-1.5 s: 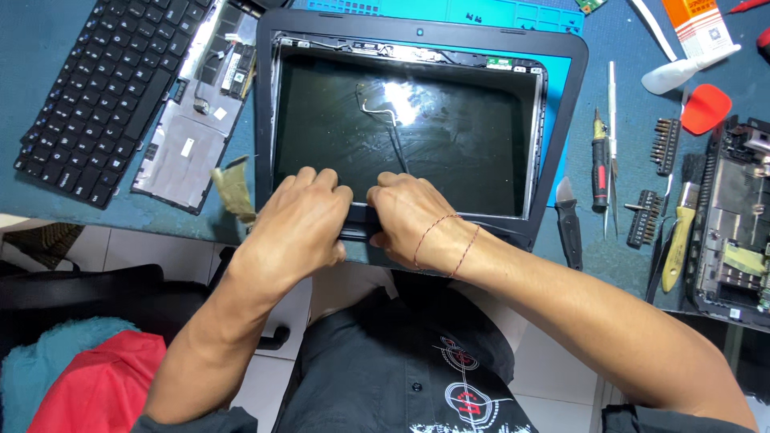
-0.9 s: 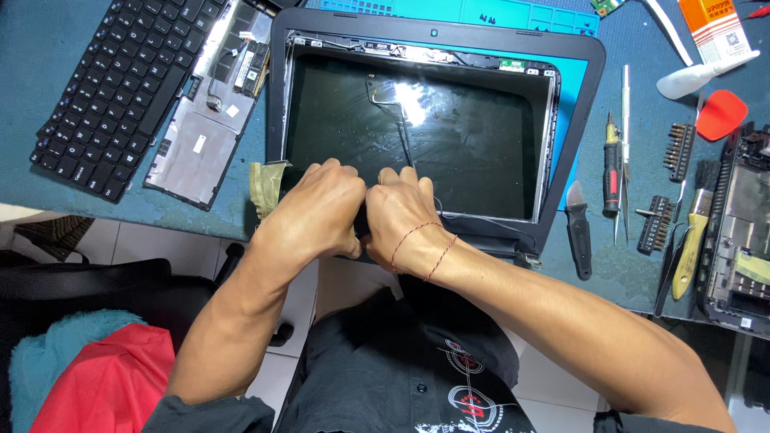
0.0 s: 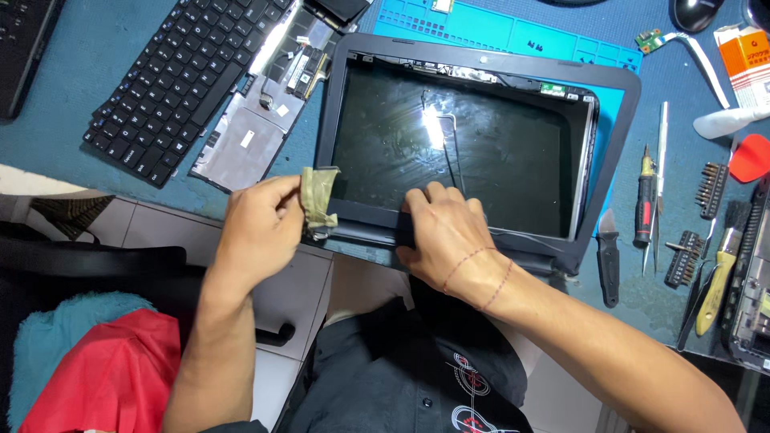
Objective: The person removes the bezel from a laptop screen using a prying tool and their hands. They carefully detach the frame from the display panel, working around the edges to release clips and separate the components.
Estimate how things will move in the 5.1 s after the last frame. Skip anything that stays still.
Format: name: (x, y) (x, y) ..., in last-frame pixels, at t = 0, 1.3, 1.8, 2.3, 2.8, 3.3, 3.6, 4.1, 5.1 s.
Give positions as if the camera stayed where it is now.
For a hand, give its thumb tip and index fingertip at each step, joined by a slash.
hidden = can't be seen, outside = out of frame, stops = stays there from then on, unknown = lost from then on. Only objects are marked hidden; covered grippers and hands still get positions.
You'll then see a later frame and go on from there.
left hand: (294, 199)/(312, 187) (313, 205)/(321, 205) (305, 211)/(314, 212) (312, 241)/(322, 219) (300, 234)/(310, 224) (304, 237)/(315, 223) (310, 237)/(313, 224) (318, 239)/(314, 222) (314, 235)/(320, 212)
right hand: (403, 256)/(411, 214) (356, 250)/(362, 211) (349, 246)/(356, 203) (358, 246)/(361, 206) (354, 245)/(362, 208) (349, 248)/(353, 210) (359, 237)/(363, 209) (353, 236)/(354, 204) (375, 224)/(378, 206)

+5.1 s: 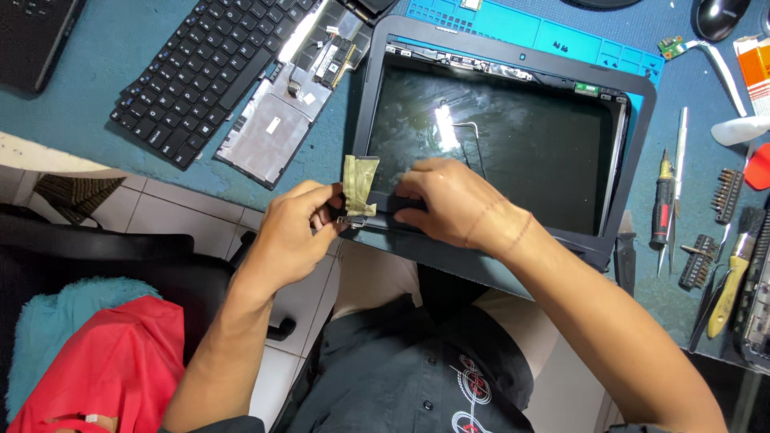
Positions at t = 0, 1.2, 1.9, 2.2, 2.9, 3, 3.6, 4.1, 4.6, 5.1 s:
laptop display panel with lid: (488, 149) (494, 151) (496, 152) (493, 151) (493, 152) (495, 150) (503, 149) (507, 152) (523, 153) (506, 152)
black Dell screen bezel: (522, 57) (534, 49) (531, 51) (525, 54) (526, 56) (528, 56) (530, 52) (522, 69) (540, 74) (528, 71)
black-handled prying knife: (626, 255) (626, 255) (626, 255) (626, 255) (626, 255) (626, 255) (626, 255) (626, 255) (626, 255) (634, 241)
left hand: (339, 225)/(346, 202) (356, 233)/(372, 199) (368, 236)/(377, 206) (377, 234)/(379, 200) (386, 228)/(380, 199) (386, 228)/(381, 198) (395, 232)/(386, 201) (397, 239)/(398, 203) (423, 256)/(373, 226) (510, 248)/(509, 234)
right hand: (400, 216)/(403, 198) (420, 249)/(425, 209) (426, 245)/(421, 199) (419, 226)/(426, 210) (410, 222)/(421, 199) (403, 223)/(422, 199) (473, 223)/(478, 209) (478, 234)/(479, 218) (520, 242)/(501, 228) (622, 261)/(646, 249)

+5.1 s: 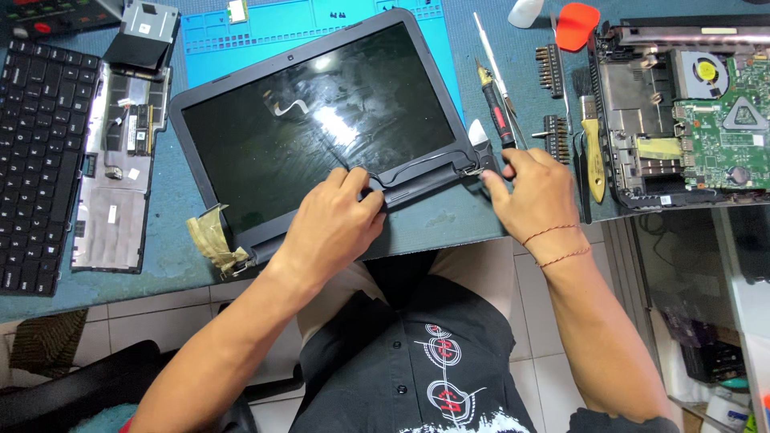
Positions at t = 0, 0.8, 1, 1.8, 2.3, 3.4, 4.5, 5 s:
black Dell screen bezel: (290, 58) (297, 57) (297, 57) (301, 58) stops
black-handled prying knife: (485, 154) (454, 209) (455, 205) (485, 195) (491, 189) (495, 188) (518, 178) (513, 192)
left hand: (379, 215)/(369, 204) (381, 221)/(388, 188) (389, 206)/(393, 188) (402, 200)/(403, 192) (436, 180)/(432, 172) (434, 192)/(432, 162) (437, 194)/(434, 154) (438, 197)/(434, 154)
right hand: (487, 176)/(501, 155) (456, 219)/(447, 202) (456, 214)/(448, 199) (486, 204)/(479, 188) (483, 196)/(478, 187) (491, 193)/(486, 173) (519, 185)/(519, 170) (514, 191)/(508, 185)

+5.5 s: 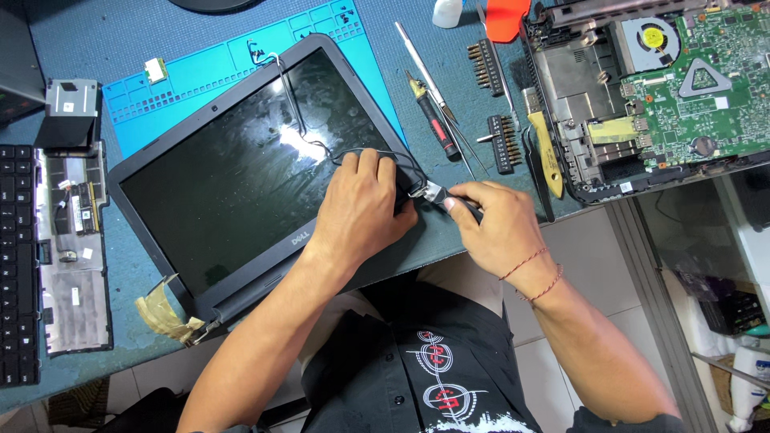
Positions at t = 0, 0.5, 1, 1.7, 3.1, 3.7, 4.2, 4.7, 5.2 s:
black Dell screen bezel: (214, 108) (213, 108) (213, 108) (214, 108) (213, 110) (212, 108) (206, 103) (192, 98) (187, 96)
black-handled prying knife: (455, 202) (473, 201) (445, 214) (442, 219) (439, 219) (434, 221) (425, 220) (443, 226) (466, 180)
left hand: (405, 208)/(382, 173) (402, 206)/(383, 171) (391, 217)/(383, 173) (391, 215)/(383, 172) (384, 220)/(381, 174) (376, 220)/(379, 169) (379, 221)/(384, 164) (380, 220)/(382, 165) (389, 221)/(379, 168)
right hand: (450, 202)/(445, 195) (471, 203)/(476, 197) (447, 219)/(438, 211) (442, 222)/(436, 218) (432, 218)/(424, 215) (425, 226)/(423, 220) (417, 229)/(416, 222) (446, 237)/(444, 219) (469, 181)/(464, 167)

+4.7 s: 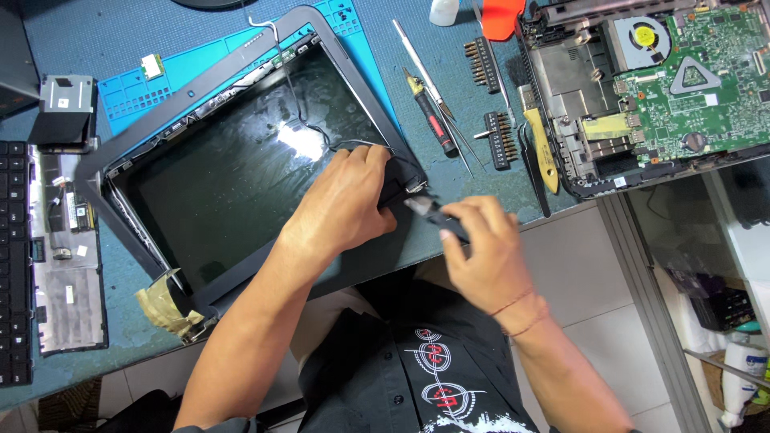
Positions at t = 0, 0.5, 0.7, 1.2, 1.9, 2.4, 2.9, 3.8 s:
laptop display panel with lid: (257, 171) (256, 170) (253, 173) (248, 188) (231, 195) (235, 188) (242, 184) (241, 184)
black Dell screen bezel: (191, 93) (187, 91) (193, 98) (193, 119) (163, 135) (168, 129) (178, 125) (176, 124)
black-handled prying knife: (442, 220) (465, 175) (454, 158) (383, 186) (256, 289) (228, 301) (259, 312) (258, 310)
left hand: (379, 215)/(381, 161) (388, 216)/(378, 164) (386, 210)/(372, 167) (353, 250)/(342, 213) (215, 334)/(174, 312) (223, 330)/(202, 295) (228, 326)/(200, 292) (231, 324)/(199, 290)
right hand: (444, 231)/(443, 214) (468, 176)/(463, 162) (459, 163)/(453, 146) (366, 212)/(370, 189) (268, 301)/(245, 264) (241, 309)/(216, 286) (269, 314)/(245, 310) (266, 315)/(246, 310)

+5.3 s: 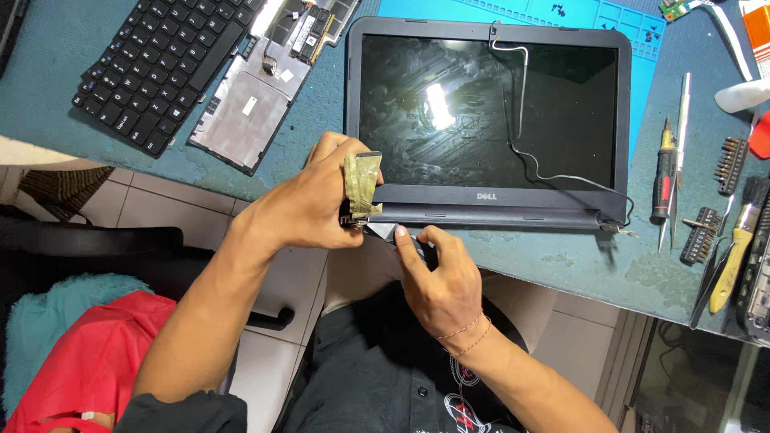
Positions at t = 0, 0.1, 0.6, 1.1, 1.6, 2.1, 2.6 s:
black Dell screen bezel: (491, 30) (491, 30) (492, 30) (514, 4) outside stops
black-handled prying knife: (409, 241) (406, 242) (407, 240) (406, 234) (449, 250) (646, 202) hidden
left hand: (357, 237)/(369, 194) (357, 238)/(368, 194) (357, 237)/(366, 198) (351, 234)/(363, 186) (367, 233)/(372, 185) (361, 227)/(373, 210) (355, 232)/(384, 205)
right hand: (407, 249)/(400, 232) (403, 248)/(397, 233) (399, 245)/(395, 232) (398, 239)/(394, 229) (451, 256)/(439, 248) (651, 203)/(660, 196) (633, 179)/(644, 161)

